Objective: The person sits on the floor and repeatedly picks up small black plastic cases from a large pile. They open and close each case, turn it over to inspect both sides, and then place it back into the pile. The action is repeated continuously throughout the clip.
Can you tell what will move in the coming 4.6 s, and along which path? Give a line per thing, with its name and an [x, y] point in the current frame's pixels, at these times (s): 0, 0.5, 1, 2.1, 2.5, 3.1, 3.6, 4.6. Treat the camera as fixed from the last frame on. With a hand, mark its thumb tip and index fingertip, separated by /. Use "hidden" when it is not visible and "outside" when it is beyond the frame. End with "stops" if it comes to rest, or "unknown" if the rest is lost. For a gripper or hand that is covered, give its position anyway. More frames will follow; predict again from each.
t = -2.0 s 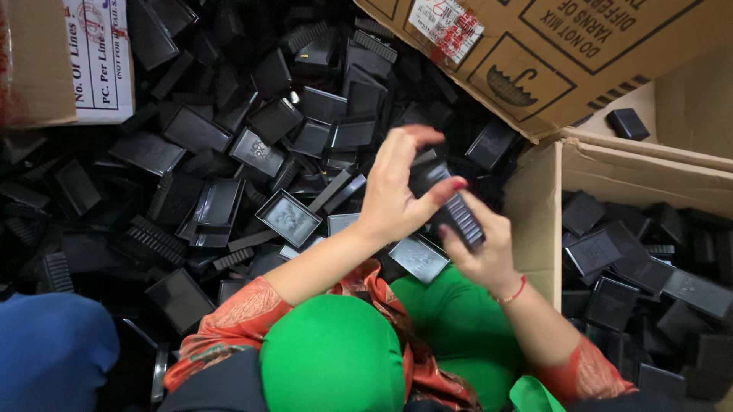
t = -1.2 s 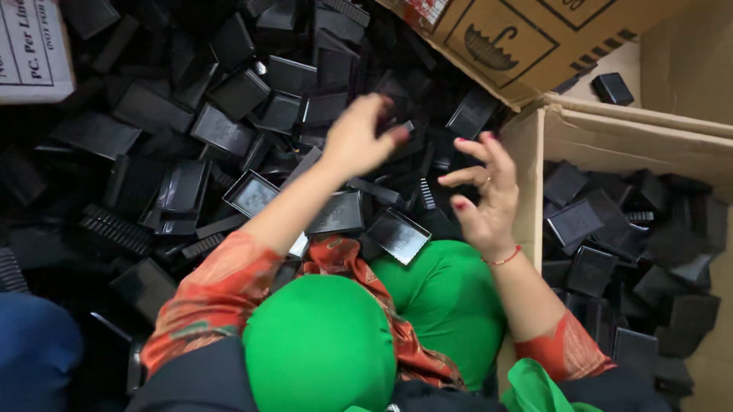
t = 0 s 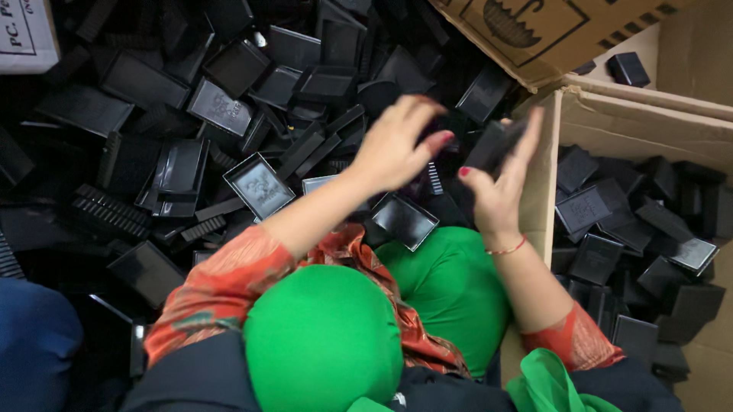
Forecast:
black plastic case lid: [494, 149] [467, 142] [462, 159] [437, 174] [580, 286] stops
black plastic case base: hidden [444, 146] [443, 155] [434, 178] hidden hidden hidden hidden
black plastic case half: hidden [326, 85] [326, 85] [326, 85] [326, 85] [366, 91] [480, 152] [461, 189]
black plastic case half: hidden hidden hidden hidden hidden hidden [414, 96] [454, 187]
left hand: [439, 146]/[435, 116] [439, 141]/[446, 119] [451, 174]/[424, 98] [424, 107]/[420, 104] [305, 103]/[307, 60] [326, 96]/[329, 87] [394, 118]/[399, 74] [459, 244]/[476, 175]
right hand: [469, 174]/[533, 110] [505, 138]/[477, 123] [468, 171]/[475, 121] [431, 211]/[423, 186] [469, 188]/[463, 160] [470, 167]/[445, 130] [490, 154]/[474, 124] [496, 153]/[449, 159]

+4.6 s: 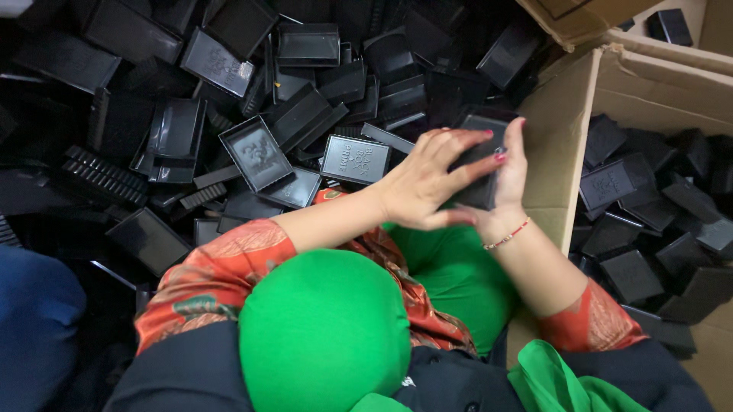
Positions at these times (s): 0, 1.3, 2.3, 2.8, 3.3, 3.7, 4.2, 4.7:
black plastic case half: [481, 160] [445, 130] hidden hidden hidden hidden hidden hidden
black plastic case half: [472, 158] [441, 135] hidden hidden hidden hidden hidden hidden
black ribbed case base: hidden hidden [361, 122] [415, 139] [425, 136] [428, 134] [414, 139] [428, 159]
black plastic case lid: [389, 138] hidden [402, 136] [434, 132] [442, 134] [446, 132] [427, 138] [434, 157]
left hand: [474, 219]/[498, 145] [473, 126]/[423, 96] [378, 114]/[377, 73] [417, 129]/[408, 79] [441, 147]/[424, 83] [446, 148]/[426, 84] [425, 141]/[406, 94] [441, 131]/[415, 110]
right hand: [520, 121]/[468, 127] [449, 168]/[442, 159] [428, 145]/[423, 126] [437, 177]/[443, 120] [448, 157]/[452, 109] [452, 157]/[459, 107] [434, 166]/[428, 120] [420, 197]/[432, 190]

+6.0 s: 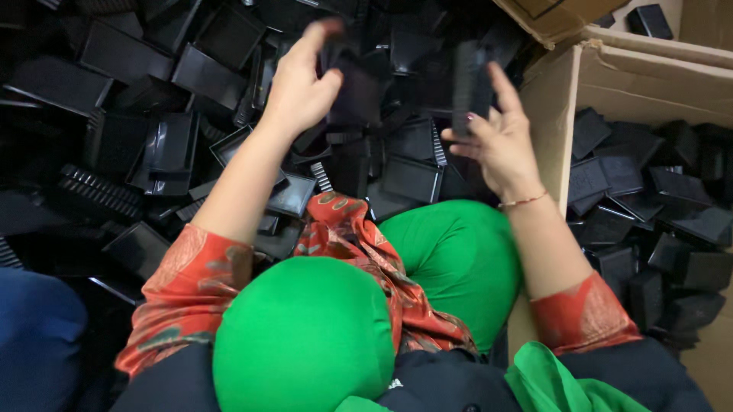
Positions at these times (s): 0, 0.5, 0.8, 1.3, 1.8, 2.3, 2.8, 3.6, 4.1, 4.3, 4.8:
black plastic case half: [472, 87] [423, 124] [463, 99] [450, 105] [455, 109] [443, 132] [414, 151] [650, 249] stops
black plastic case half: hidden [360, 131] [378, 113] [425, 128] [431, 129] [436, 135] [409, 156] hidden hidden hidden hidden
black plastic case lid: hidden hidden hidden [372, 74] [372, 74] [372, 74] [372, 74] [373, 83] [439, 118] [504, 103] [497, 113]
left hand: [337, 74]/[338, 34] [352, 136]/[356, 118] [377, 86]/[371, 78] [428, 135]/[431, 71] [432, 134]/[422, 80] [427, 127]/[418, 89] [425, 137]/[384, 126] [351, 130]/[365, 81] [448, 166]/[450, 74] [451, 158]/[448, 94] [415, 156]/[410, 151]
right hand: [467, 119]/[492, 68] [447, 143]/[477, 72] [469, 116]/[480, 84] [467, 126]/[470, 84] [469, 140]/[481, 85] [461, 153]/[458, 99] [417, 193]/[410, 176] [471, 137]/[466, 127] [433, 171]/[474, 84] [477, 137]/[525, 68] [517, 110]/[500, 89]

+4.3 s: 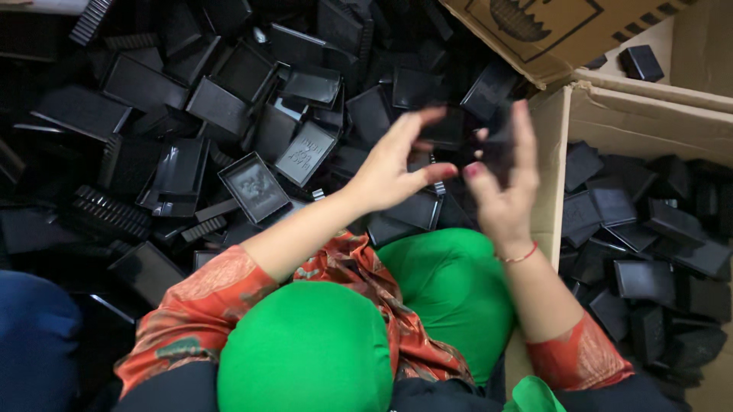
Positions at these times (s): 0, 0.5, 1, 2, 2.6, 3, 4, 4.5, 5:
black plastic case lid: [498, 137] [492, 145] [467, 149] [442, 163] [655, 138] hidden hidden hidden hidden
black ribbed case base: [412, 211] [410, 193] [434, 152] [437, 164] [646, 146] hidden hidden hidden hidden
black plastic case half: hidden hidden hidden hidden hidden [321, 140] [483, 139] [469, 148] [448, 153]
black plastic case half: hidden hidden hidden hidden hidden hidden [417, 132] [421, 140] [433, 153]
left hand: [448, 187]/[445, 127] [415, 184]/[410, 179] [433, 148]/[413, 110] [426, 147]/[412, 116] [367, 76]/[362, 90] [338, 171]/[326, 114] [406, 127]/[406, 82] [433, 161]/[406, 102] [437, 166]/[419, 115]
right hand: [473, 168]/[517, 105] [512, 143]/[496, 123] [467, 165]/[461, 125] [424, 191]/[436, 138] [574, 194]/[534, 129] [446, 182]/[452, 148] [514, 138]/[467, 119] [468, 166]/[465, 125] [459, 168]/[456, 127]

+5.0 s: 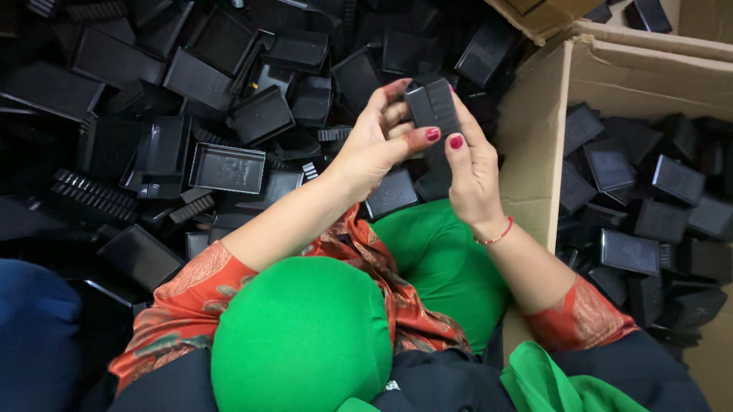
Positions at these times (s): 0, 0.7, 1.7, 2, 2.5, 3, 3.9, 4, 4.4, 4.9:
black plastic case half: [441, 120] [443, 132] [668, 154] hidden hidden hidden hidden hidden hidden hidden
black plastic case half: [425, 121] [434, 136] [662, 157] hidden hidden hidden hidden hidden hidden hidden
black plastic case lid: [357, 78] [357, 78] [357, 78] [357, 78] [362, 88] [460, 125] [482, 103] [470, 102] [427, 117] [432, 117]
black ribbed case base: hidden hidden hidden hidden hidden hidden [406, 106] [408, 108] [410, 123] [419, 120]
left hand: [430, 135]/[410, 81] [429, 138]/[414, 89] [295, 10]/[329, 22] [305, 57]/[290, 46] [350, 91]/[357, 80] [414, 131]/[435, 111] [388, 94]/[384, 63] [381, 78]/[385, 47] [402, 87]/[421, 85] [429, 141]/[416, 75]
right hand: [451, 134]/[448, 91] [437, 154]/[450, 98] [600, 139]/[567, 71] [477, 129]/[471, 117] [446, 139]/[442, 125] [502, 106]/[445, 113] [511, 97]/[480, 90] [503, 99]/[465, 88] [442, 140]/[434, 95] [452, 144]/[448, 96]

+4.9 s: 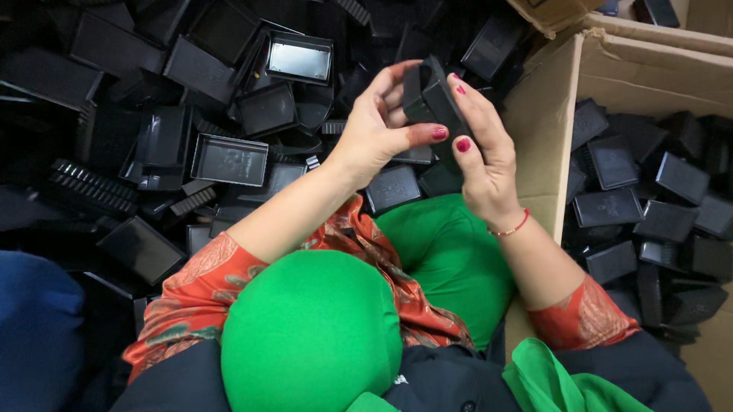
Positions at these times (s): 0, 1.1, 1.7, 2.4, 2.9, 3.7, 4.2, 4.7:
black plastic case lid: [444, 112] [414, 147] hidden hidden hidden hidden hidden hidden
black ribbed case base: [426, 114] [408, 149] hidden hidden hidden hidden hidden hidden
black plastic case lid: hidden hidden hidden [470, 108] [470, 114] [451, 115] [437, 106] [451, 114]
black ribbed case base: hidden hidden hidden hidden [385, 73] [428, 121] [428, 110] [445, 117]
left hand: [436, 136]/[422, 67] [397, 79]/[376, 104] [324, 37]/[319, 39] [421, 120]/[416, 110] [368, 74]/[366, 45] [424, 122]/[413, 79] [419, 113]/[398, 77] [405, 86]/[401, 84]
right hand: [459, 139]/[456, 90] [398, 193]/[401, 177] [487, 121]/[482, 99] [442, 140]/[501, 63] [496, 96]/[463, 106] [453, 127]/[453, 86] [429, 152]/[439, 96] [448, 150]/[445, 139]

